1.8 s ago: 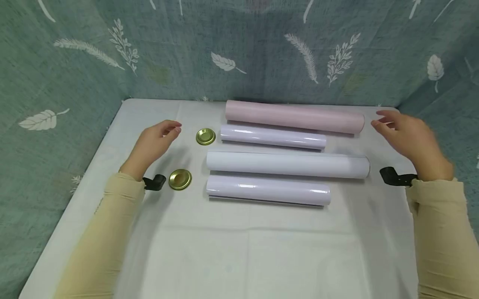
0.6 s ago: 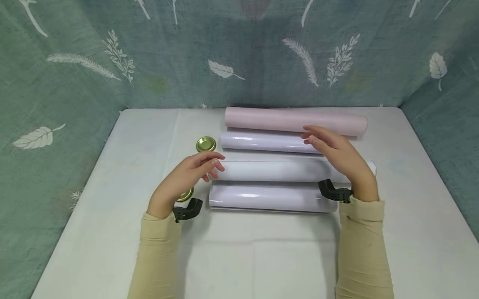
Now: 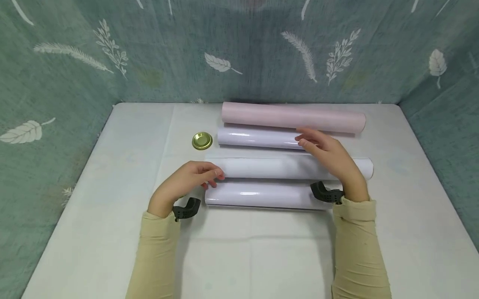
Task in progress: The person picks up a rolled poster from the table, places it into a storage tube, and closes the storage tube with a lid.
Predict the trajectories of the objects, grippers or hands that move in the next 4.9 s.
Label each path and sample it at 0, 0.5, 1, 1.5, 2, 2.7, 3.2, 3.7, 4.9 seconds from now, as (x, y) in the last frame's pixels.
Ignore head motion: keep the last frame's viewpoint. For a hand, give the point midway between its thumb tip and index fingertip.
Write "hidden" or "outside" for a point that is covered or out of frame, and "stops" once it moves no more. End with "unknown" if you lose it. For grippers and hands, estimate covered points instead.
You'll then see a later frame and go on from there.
glossy pale lavender rolled poster: (269, 196) (269, 196) (268, 196) (266, 195) (256, 191) (215, 165) (208, 165) (209, 170) (198, 169)
left hand: (212, 174) (214, 183) (212, 191) (209, 187) (200, 171) (157, 138) (151, 138) (156, 139) (146, 145)
right hand: (289, 136) (267, 152) (264, 152) (264, 155) (265, 155) (265, 156) (263, 157) stops

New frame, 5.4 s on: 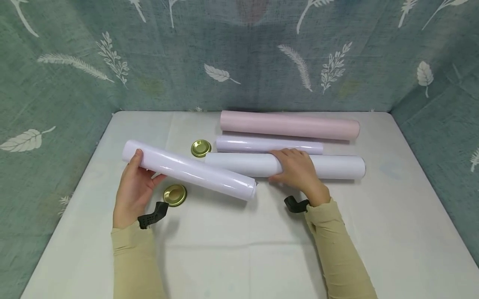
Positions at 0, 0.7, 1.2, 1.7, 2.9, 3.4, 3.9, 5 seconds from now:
glossy pale lavender rolled poster: (190, 170) (178, 162) (159, 162) (155, 170) (159, 170) (137, 163) (131, 163) (134, 158)
left hand: (137, 152) (122, 151) (100, 155) (109, 159) (124, 158) (99, 158) (90, 161) (98, 157)

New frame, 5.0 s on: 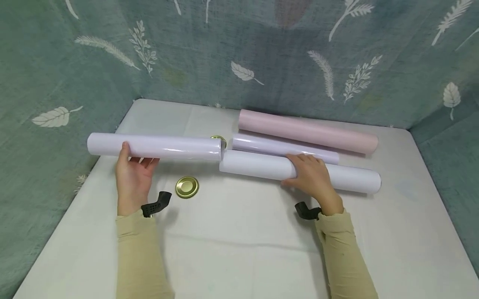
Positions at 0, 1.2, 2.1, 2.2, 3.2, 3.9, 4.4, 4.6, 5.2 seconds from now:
glossy pale lavender rolled poster: (155, 147) (154, 150) (163, 149) (164, 150) (164, 151) (173, 154) (177, 154) stops
left hand: (122, 142) (125, 144) (135, 142) (135, 143) (145, 145) (149, 146) (147, 145) (138, 142) (139, 144)

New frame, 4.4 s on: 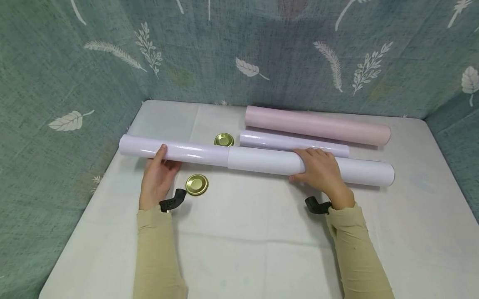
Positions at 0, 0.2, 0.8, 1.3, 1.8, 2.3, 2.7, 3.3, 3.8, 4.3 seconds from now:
glossy pale lavender rolled poster: (185, 153) (183, 152) (186, 152) (186, 152) (188, 153) (192, 155) (192, 155) (194, 155) (197, 154) (201, 154)
left hand: (156, 145) (147, 142) (147, 144) (140, 144) (140, 146) (136, 149) (134, 151) (137, 148) (141, 147) (144, 146)

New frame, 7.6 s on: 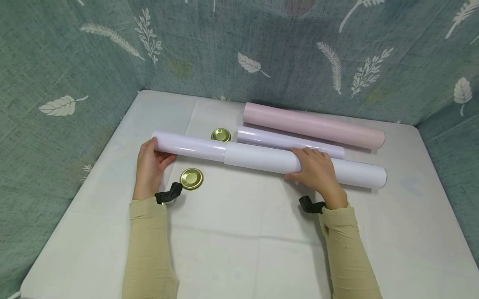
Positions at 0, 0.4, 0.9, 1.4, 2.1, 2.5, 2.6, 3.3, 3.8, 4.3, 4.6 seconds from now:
left hand: (149, 139) (150, 139) (152, 139) (154, 140) (156, 140) (157, 140) (157, 140) (158, 140) (160, 141) stops

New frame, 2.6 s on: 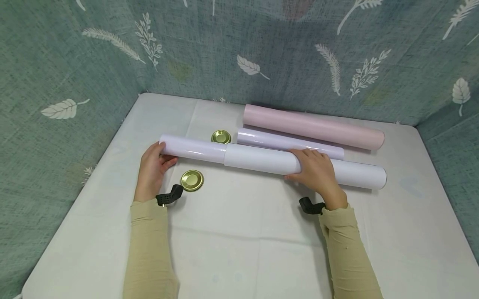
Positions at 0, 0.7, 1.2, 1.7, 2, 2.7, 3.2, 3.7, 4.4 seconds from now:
left hand: (158, 142) (158, 142) (161, 143) (162, 143) (163, 143) (167, 144) (167, 144) (169, 144) (173, 145)

